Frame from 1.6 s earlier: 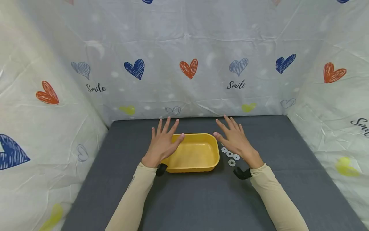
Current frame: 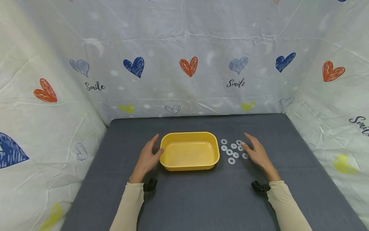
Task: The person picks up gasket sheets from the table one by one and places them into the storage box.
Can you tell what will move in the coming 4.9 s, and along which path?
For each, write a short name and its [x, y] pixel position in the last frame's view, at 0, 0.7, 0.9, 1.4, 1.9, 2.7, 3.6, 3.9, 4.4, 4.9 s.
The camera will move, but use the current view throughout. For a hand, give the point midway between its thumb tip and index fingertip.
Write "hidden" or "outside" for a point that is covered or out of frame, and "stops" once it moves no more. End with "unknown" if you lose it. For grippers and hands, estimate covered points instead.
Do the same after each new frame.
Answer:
silver ring gasket: [245, 156] [245, 156] [245, 156] [245, 156] [245, 156] [243, 152] [225, 139] [217, 137] [204, 136] [190, 136]
right hand: [231, 137] [236, 146] [235, 149] [234, 153] [234, 154] [232, 149] [214, 136] [207, 135] [193, 133] [180, 133]

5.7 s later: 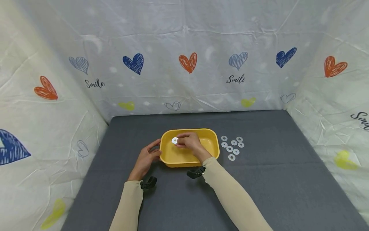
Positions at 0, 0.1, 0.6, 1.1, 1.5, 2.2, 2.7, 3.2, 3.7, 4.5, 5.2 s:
right hand: [166, 138] [166, 138] [165, 140] [166, 141] [166, 139] [176, 139] [190, 137] [205, 138] [215, 137] [226, 137] [229, 138]

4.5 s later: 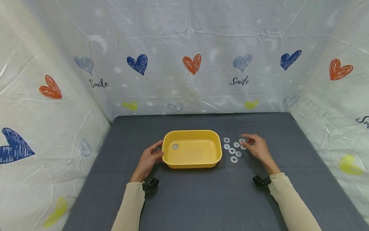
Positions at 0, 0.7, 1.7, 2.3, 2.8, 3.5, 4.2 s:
silver ring gasket: [242, 141] [242, 141] [239, 141] [240, 141] [242, 140] [242, 140] [233, 139]

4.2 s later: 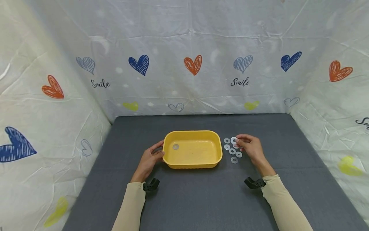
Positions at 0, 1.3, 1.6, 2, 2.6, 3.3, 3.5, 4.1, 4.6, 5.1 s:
silver ring gasket: [234, 140] [206, 137] [199, 137] [191, 139] [186, 142] [184, 146] stops
right hand: [224, 138] [196, 134] [189, 134] [182, 136] [177, 139] [175, 143] [175, 142] [179, 140] [186, 141] [200, 141]

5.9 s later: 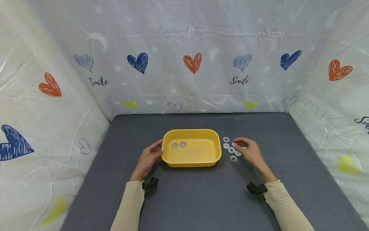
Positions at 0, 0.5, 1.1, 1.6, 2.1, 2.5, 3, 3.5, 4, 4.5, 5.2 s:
silver ring gasket: [244, 147] [244, 147] [244, 147] [243, 146] [244, 147] [244, 147] [246, 147] [242, 149] [236, 147] [228, 141] [214, 138]
right hand: [221, 143] [230, 142] [233, 143] [232, 144] [232, 145] [232, 145] [234, 145] [231, 146] [225, 144] [217, 139] [204, 135]

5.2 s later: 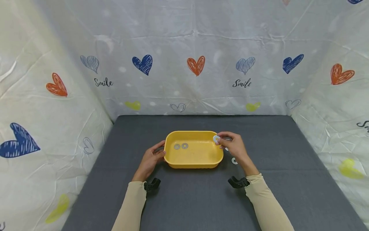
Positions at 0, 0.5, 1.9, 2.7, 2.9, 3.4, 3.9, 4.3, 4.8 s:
silver ring gasket: [217, 139] [208, 137] [192, 141] [192, 145] stops
right hand: [206, 137] [197, 135] [182, 139] [183, 142] [185, 139] [193, 137] [208, 139] [218, 137] [225, 135]

